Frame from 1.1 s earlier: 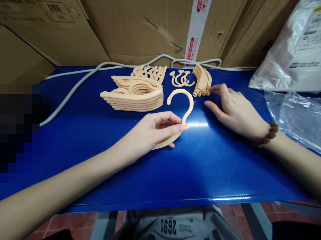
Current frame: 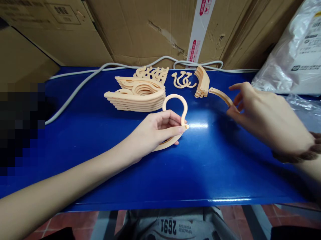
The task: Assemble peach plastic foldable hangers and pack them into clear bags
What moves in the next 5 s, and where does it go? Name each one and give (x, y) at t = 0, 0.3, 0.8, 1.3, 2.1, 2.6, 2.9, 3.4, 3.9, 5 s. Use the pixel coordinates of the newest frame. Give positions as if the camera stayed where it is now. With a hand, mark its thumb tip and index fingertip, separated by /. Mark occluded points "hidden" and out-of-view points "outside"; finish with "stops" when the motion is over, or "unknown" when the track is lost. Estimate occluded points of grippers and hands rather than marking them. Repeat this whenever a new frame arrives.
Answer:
peach hanger body with large hook: (183, 122) (184, 122) (183, 121) (183, 121) (183, 120) (184, 122) (184, 122) (182, 121) (183, 122) (186, 131)
curved peach hanger arm: (224, 97) (213, 113) (211, 125) (209, 116) (202, 123) (197, 131) (196, 134) (194, 134) (193, 135) (205, 131)
left hand: (195, 130)/(186, 128) (190, 128)/(188, 127) (193, 129)/(186, 129) (190, 126)/(188, 124) (192, 123)/(189, 123) (193, 124)/(191, 125) (192, 127)/(188, 128) (189, 129)/(185, 128) (188, 127)/(187, 130) (186, 137)/(178, 135)
right hand: (229, 108)/(229, 92) (215, 122)/(212, 116) (210, 128)/(204, 125) (208, 112)/(209, 129) (201, 130)/(202, 131) (197, 136)/(193, 131) (198, 140)/(191, 131) (195, 139)/(189, 135) (194, 141)/(192, 141) (195, 138)/(205, 130)

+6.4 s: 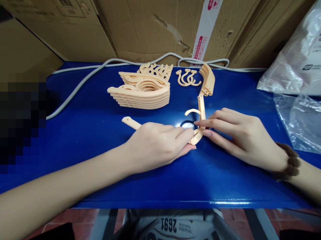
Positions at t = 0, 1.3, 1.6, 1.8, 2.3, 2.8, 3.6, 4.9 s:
peach hanger body with large hook: (197, 131) (211, 141) (196, 138) (197, 126) (202, 131) (206, 125) (209, 120) (211, 119)
curved peach hanger arm: (203, 114) (199, 114) (199, 114) (202, 112) (209, 116) (214, 111) (215, 106) (218, 104)
small peach hanger clip: hidden hidden hidden (143, 67) (144, 63) (199, 4) (184, 125) (181, 133)
left hand: (195, 143)/(181, 142) (194, 134)/(196, 124) (145, 45)/(141, 49) (148, 64)/(136, 69) (154, 56)/(141, 62) (200, 12)/(188, 14) (182, 124)/(172, 134) (186, 134)/(172, 133)
right hand: (205, 132)/(196, 126) (207, 122)/(204, 120) (195, 147)/(189, 134) (195, 146)/(191, 145) (202, 146)/(191, 143) (200, 140)/(203, 143) (197, 136)/(190, 128) (198, 137)/(196, 131)

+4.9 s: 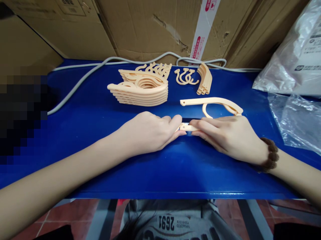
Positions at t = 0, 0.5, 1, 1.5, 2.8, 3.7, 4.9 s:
peach hanger body with large hook: (206, 115) (202, 117) (204, 117) (205, 118) (202, 117) (208, 125) (203, 138)
curved peach hanger arm: (213, 101) (208, 106) (211, 102) (212, 103) (207, 105) (200, 102) (204, 98)
small peach hanger clip: (178, 129) (177, 130) (177, 131) (176, 132) (178, 133) (174, 127) (176, 140)
left hand: (183, 129)/(170, 128) (183, 131)/(168, 132) (183, 132)/(168, 131) (181, 131)/(167, 133) (181, 133)/(170, 134) (176, 126)/(170, 126) (179, 129)/(184, 127)
right hand: (194, 131)/(193, 126) (194, 134)/(191, 130) (193, 134)/(189, 128) (192, 134)/(189, 129) (194, 135)/(189, 128) (208, 111)/(207, 112) (206, 113)/(203, 112)

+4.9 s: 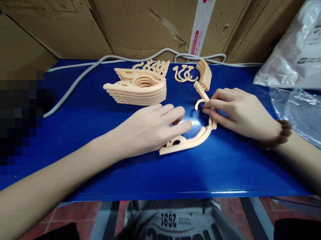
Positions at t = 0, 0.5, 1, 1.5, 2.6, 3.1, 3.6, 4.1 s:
peach hanger body with large hook: (204, 137) (203, 139) (204, 139) (207, 141) (179, 124) stops
curved peach hanger arm: (204, 95) (205, 96) (203, 96) (199, 109) (177, 143) (178, 142) (178, 140) (179, 139)
small peach hanger clip: (177, 139) (176, 147) (176, 142) (183, 127) (185, 119) (182, 116) (183, 114) (183, 112)
left hand: (179, 128)/(184, 126) (180, 132)/(179, 130) (181, 152)/(175, 142) (182, 131)/(183, 124) (175, 122)/(179, 118) (174, 119)/(175, 118) (174, 115)/(176, 116) (173, 114)/(176, 116)
right hand: (206, 111)/(204, 110) (206, 111)/(205, 111) (205, 112)/(204, 110) (202, 119)/(203, 118) (194, 137)/(188, 133) (195, 138)/(200, 135) (175, 69)/(175, 70) (153, 71)/(159, 68)

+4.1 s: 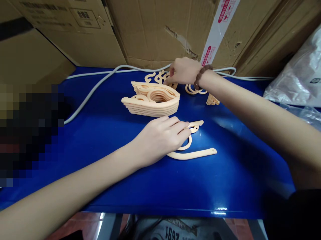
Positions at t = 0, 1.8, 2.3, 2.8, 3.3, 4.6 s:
peach hanger body with large hook: (190, 141) (191, 143) (191, 144) (190, 143) (189, 139) (199, 117)
curved peach hanger arm: (191, 156) (190, 157) (190, 158) (190, 157) (190, 155) (204, 138)
small peach hanger clip: (174, 85) (178, 82) (177, 85) (188, 61) (241, 192) (220, 136)
left hand: (186, 131)/(187, 131) (187, 133)/(188, 132) (187, 133)/(190, 131) (184, 132)/(187, 132) (182, 130)/(184, 129) (200, 142)/(196, 142)
right hand: (164, 84)/(170, 79) (172, 82)/(174, 76) (173, 86)/(179, 83) (188, 74)/(193, 54) (268, 221)/(252, 216) (218, 133)/(225, 146)

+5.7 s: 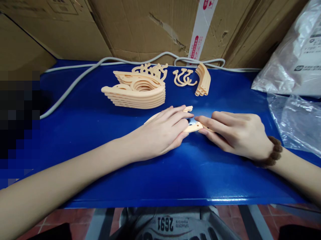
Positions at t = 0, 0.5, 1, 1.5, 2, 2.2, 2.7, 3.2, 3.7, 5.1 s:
peach hanger body with large hook: (187, 109) (188, 110) (189, 111) (190, 112) (191, 115) (190, 114) (182, 132) (182, 121) (184, 119) (184, 124)
curved peach hanger arm: (192, 129) (192, 128) (192, 129) (192, 130) (193, 134) (193, 135) (188, 146) (189, 151) (194, 148) (184, 149)
small peach hanger clip: (205, 127) (206, 128) (209, 130) (210, 131) (212, 136) (211, 136) (217, 147) (221, 149) (213, 121) hidden
left hand: (186, 132)/(188, 129) (187, 132)/(189, 129) (187, 133)/(188, 130) (188, 134)/(187, 133) (188, 138)/(186, 136) (187, 138)/(185, 137) (193, 149)/(187, 139) (183, 127)/(191, 115) (187, 127)/(188, 116) (176, 117)/(187, 113)
right hand: (203, 129)/(196, 121) (203, 129)/(197, 123) (202, 131)/(208, 130) (201, 132)/(213, 133) (199, 136)/(215, 140) (199, 137)/(216, 142) (199, 161)/(223, 148) (201, 143)/(209, 138) (203, 138)/(206, 122) (203, 152)/(190, 150)

